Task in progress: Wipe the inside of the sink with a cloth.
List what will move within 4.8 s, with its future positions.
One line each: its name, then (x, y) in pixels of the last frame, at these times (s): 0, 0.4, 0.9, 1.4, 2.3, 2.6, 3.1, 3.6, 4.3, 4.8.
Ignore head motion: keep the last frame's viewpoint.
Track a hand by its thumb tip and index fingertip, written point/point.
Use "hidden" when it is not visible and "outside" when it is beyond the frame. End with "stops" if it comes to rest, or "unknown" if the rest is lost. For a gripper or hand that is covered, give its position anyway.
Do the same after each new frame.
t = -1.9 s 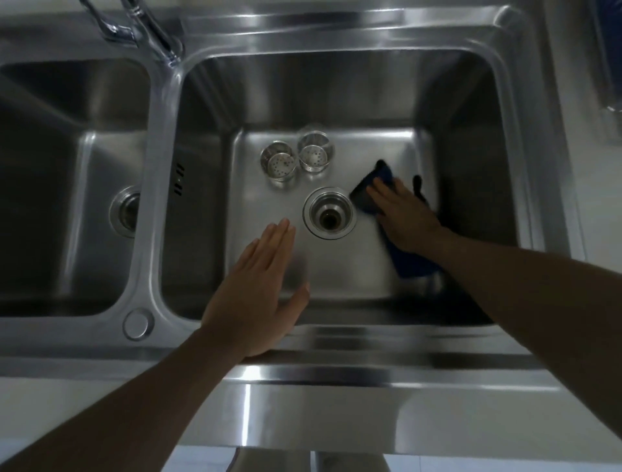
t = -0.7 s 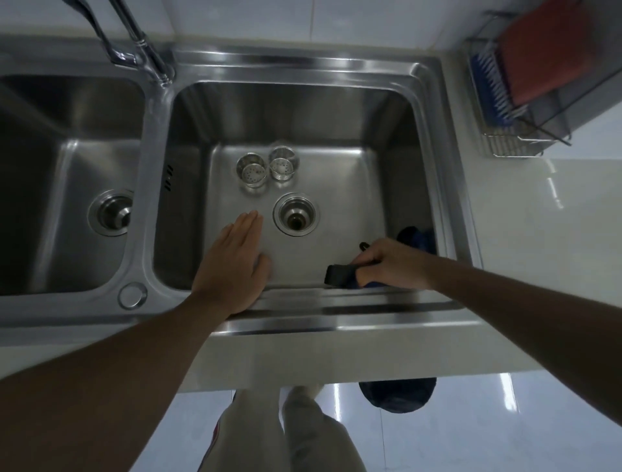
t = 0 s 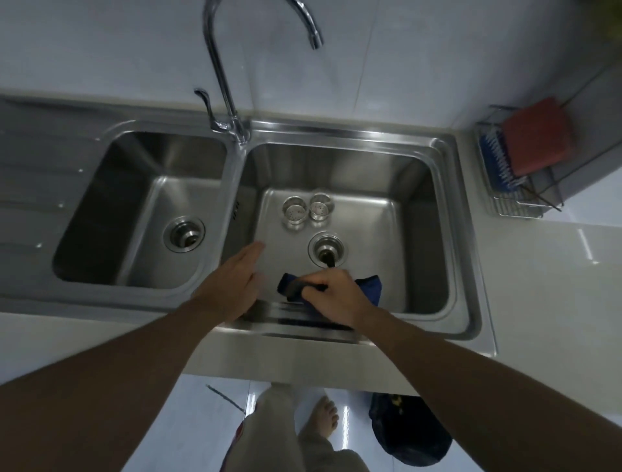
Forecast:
dark blue and black cloth: (328, 292) (324, 221) (335, 117) (372, 110) (370, 120) (362, 110) (320, 111) (345, 65) outside (353, 3)
left hand: (256, 270)/(259, 241) (283, 198)/(301, 181) (349, 85)/(355, 94) (344, 91)/(348, 89) (338, 50)/(338, 68) (332, 7)/(334, 20) outside outside outside outside
right hand: (306, 289)/(294, 291) (335, 193)/(326, 195) (350, 41)/(343, 69) outside/(412, 34) outside/(425, 27) (410, 50)/(413, 87) (375, 69)/(378, 83) outside outside outside

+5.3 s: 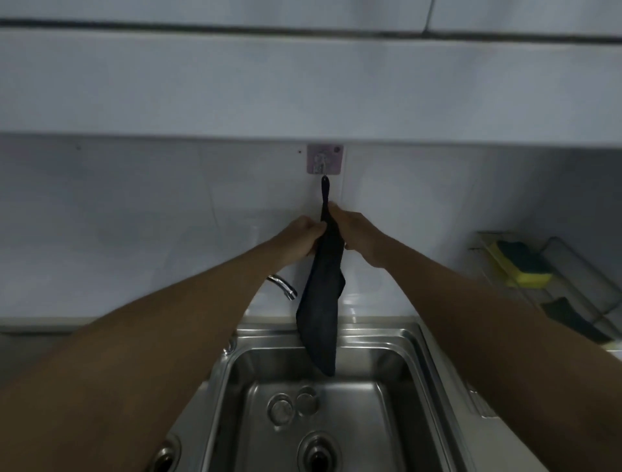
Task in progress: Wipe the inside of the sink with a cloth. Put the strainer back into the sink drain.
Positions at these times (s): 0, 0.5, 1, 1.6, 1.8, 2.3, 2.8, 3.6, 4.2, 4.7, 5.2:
dark blue and black cloth: (322, 287) (328, 300) (317, 292) (310, 321) stops
metal sink strainer basket: (281, 410) (281, 410) (281, 410) (281, 410) (281, 410) (281, 431) (270, 410) (148, 442) (152, 464) stops
left hand: (325, 221)/(328, 239) (306, 260)/(304, 256) (278, 347)/(281, 339) (258, 422)/(256, 415) (264, 420)/(259, 402) (270, 430)/(268, 428) (256, 417)/(255, 414) (126, 454)/(129, 449) outside/(141, 471) (147, 428)/(144, 420) (243, 390)/(243, 397)
right hand: (327, 201)/(319, 219) (337, 247)/(339, 235) (314, 338)/(318, 325) (293, 422)/(294, 415) (285, 435)/(285, 426) (282, 439)/(286, 455) (281, 414)/(280, 407) (157, 428)/(167, 429) (160, 458)/(168, 451) (165, 400)/(166, 386) (275, 383)/(274, 377)

